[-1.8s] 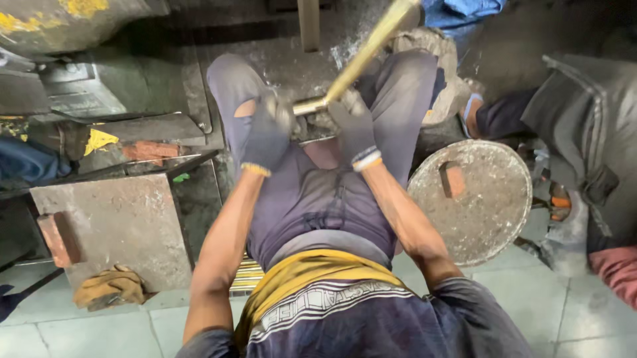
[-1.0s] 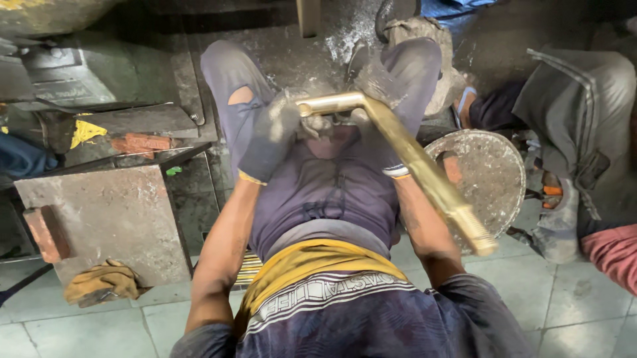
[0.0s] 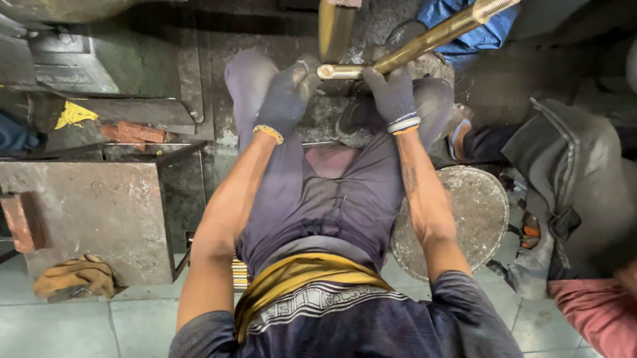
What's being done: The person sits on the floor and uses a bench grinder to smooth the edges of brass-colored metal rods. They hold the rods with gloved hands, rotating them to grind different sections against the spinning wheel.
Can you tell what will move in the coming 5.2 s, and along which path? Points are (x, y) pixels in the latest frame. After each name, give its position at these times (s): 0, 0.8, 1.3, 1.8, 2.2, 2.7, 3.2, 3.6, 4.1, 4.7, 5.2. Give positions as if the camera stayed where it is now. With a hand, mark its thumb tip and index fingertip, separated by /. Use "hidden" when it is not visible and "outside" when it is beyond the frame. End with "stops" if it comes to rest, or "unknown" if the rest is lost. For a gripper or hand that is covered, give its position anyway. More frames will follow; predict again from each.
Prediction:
L-shaped brass rod: (413, 50) (388, 30) (372, 24) (389, 28) (419, 56) (425, 46) (405, 41) (409, 49) (340, 194) (329, 207) (376, 195)
left hand: (316, 76)/(319, 69) (310, 72)/(311, 67) (308, 71)/(308, 77) (319, 70)/(325, 74) (316, 66)/(322, 61) (320, 68)/(325, 71) (318, 67)/(322, 74) (313, 71)/(321, 76) (343, 98)/(350, 95) (361, 105)/(369, 104) (352, 102)/(354, 94)
right hand: (366, 70)/(373, 67) (356, 59)/(360, 49) (353, 51)/(352, 57) (367, 64)/(366, 68) (362, 69)/(366, 72) (365, 76)/(372, 69) (363, 76)/(361, 77) (361, 83)/(361, 83) (345, 161)/(356, 148) (341, 170)/(355, 162) (561, 221)/(563, 224)

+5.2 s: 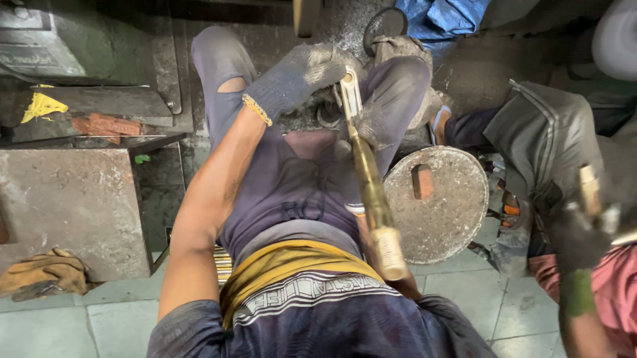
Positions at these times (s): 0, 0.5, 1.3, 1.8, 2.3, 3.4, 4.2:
L-shaped brass rod: (366, 174) (412, 149) (379, 86) (359, 49) (389, 35) (348, 0) outside
left hand: (341, 74)/(343, 68) (339, 73)/(346, 82) (278, 74)/(280, 69) (268, 46)/(276, 49) (288, 41)/(296, 44) (275, 39)/(283, 40) (279, 38)/(288, 47)
right hand: (544, 196)/(546, 199) (453, 251)/(443, 241) (336, 90)/(340, 75) (328, 66)/(326, 60) (349, 55)/(348, 54) (332, 37)/(337, 37) (333, 32)/(332, 22)

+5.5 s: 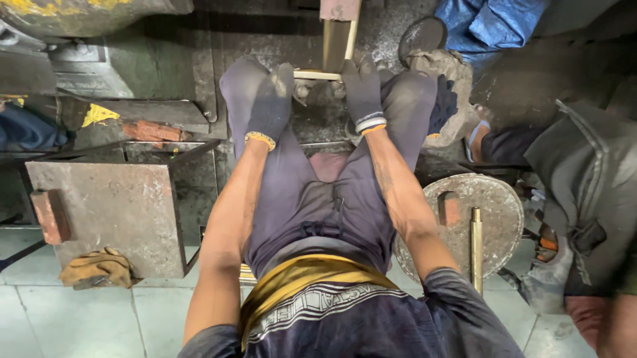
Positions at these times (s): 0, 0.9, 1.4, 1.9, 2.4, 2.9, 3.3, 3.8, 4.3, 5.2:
L-shaped brass rod: (351, 38) (374, 42) (400, 163) (326, 209) (340, 204) (420, 191) (394, 148) (341, 148) (339, 154) (349, 147)
dirty gray rag: hidden hidden hidden hidden hidden hidden (303, 131) (338, 63) (323, 74) (310, 87)
left hand: (288, 71)/(297, 82) (315, 69)/(331, 94) (338, 108)/(346, 115) (364, 127)/(374, 127) (366, 117)/(372, 116) (360, 112)/(361, 114) (296, 136)/(310, 131) (309, 54)/(322, 53) (301, 71)/(313, 65) (286, 81)/(308, 65)
right hand: (345, 63)/(337, 60) (374, 70)/(371, 76) (356, 172)/(390, 157) (343, 190)/(360, 181) (346, 185)/(357, 174) (363, 182)/(378, 172) (367, 205)/(375, 202) (369, 217)/(341, 198) (361, 222)/(348, 194) (382, 198)/(397, 179)

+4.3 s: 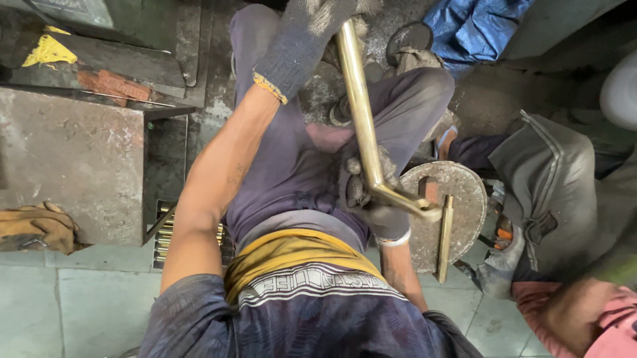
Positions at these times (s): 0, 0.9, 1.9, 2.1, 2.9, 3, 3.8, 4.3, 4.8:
L-shaped brass rod: (360, 109) (372, 103) (360, 62) (364, 57) (361, 59) (361, 59) (359, 53) (382, 101) (376, 104)
dirty gray rag: (362, 20) (353, 25) (303, 52) (307, 53) (306, 56) (307, 56) (304, 45) (321, 44) (326, 37)
left hand: (344, 10)/(351, 11) (333, 12)/(355, 3) (296, 21)/(301, 18) (295, 31)/(297, 20) (286, 45)/(301, 21) (294, 37)/(284, 20) (295, 13)/(293, 10) (320, 18)/(339, 12) (316, 34)/(336, 16)
right hand: (371, 184)/(358, 156) (389, 166)/(410, 145) (400, 92)/(412, 76) (397, 76)/(395, 82) (395, 55)/(389, 71) (396, 55)/(390, 69) (399, 66)/(392, 77) (410, 145)/(422, 138) (397, 153)/(423, 136)

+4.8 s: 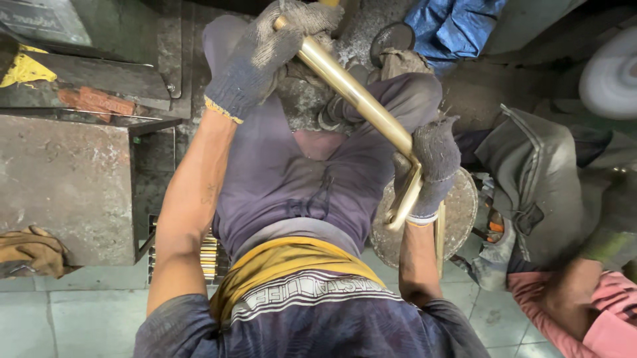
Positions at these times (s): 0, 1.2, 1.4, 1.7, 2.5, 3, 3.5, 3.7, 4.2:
L-shaped brass rod: (366, 104) (345, 61) (349, 57) (357, 73) (15, 222) (118, 184) stops
orange polishing compound bar: hidden hidden hidden hidden hidden hidden (433, 196) (432, 184) (416, 156)
dirty gray rag: (311, 40) (292, 62) (294, 55) (291, 43) hidden hidden hidden (129, 100) (276, 62)
left hand: (301, 37)/(320, 17) (278, 32)/(276, 28) (279, 26)/(277, 27) (276, 41)/(283, 19) (20, 260)/(37, 241) (59, 198)/(21, 200) (132, 107)/(96, 89) (171, 82)/(140, 52) (255, 62)/(266, 37)
right hand: (390, 153)/(415, 134) (373, 80)/(392, 92) (381, 78)/(399, 82) (390, 107)/(410, 85) (313, 127)/(308, 106) (435, 154)/(449, 137) (453, 191)/(470, 190) (420, 191)/(441, 183) (406, 172)/(416, 144)

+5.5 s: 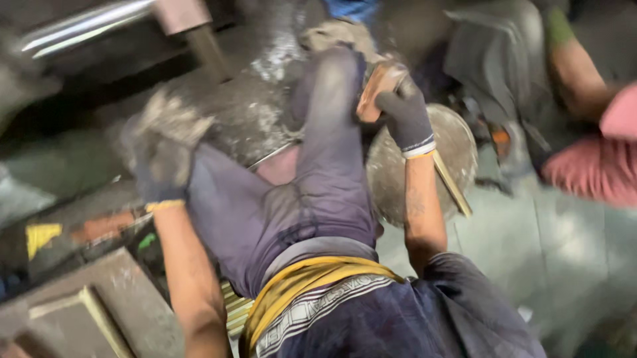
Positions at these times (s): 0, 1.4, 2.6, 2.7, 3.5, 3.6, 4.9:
L-shaped brass rod: (451, 185) (470, 189) (218, 187) (217, 185) (193, 172) (196, 167) (201, 152)
orange polishing compound bar: (379, 92) (390, 180) stops
dirty gray rag: (177, 119) (206, 141) (233, 227) (233, 226) (203, 158) (203, 155) hidden
left hand: (139, 141)/(160, 93) (206, 134)/(214, 120) (239, 202)/(235, 193) (234, 204)/(233, 200) (179, 137)/(194, 148) (178, 133)/(195, 142) (176, 112)/(196, 119)
right hand: (378, 98)/(378, 80) (472, 231)/(483, 222) (313, 179)/(304, 148) (312, 172)/(303, 147) (242, 113)/(235, 112) (242, 108)/(236, 106) (241, 92)/(239, 96)

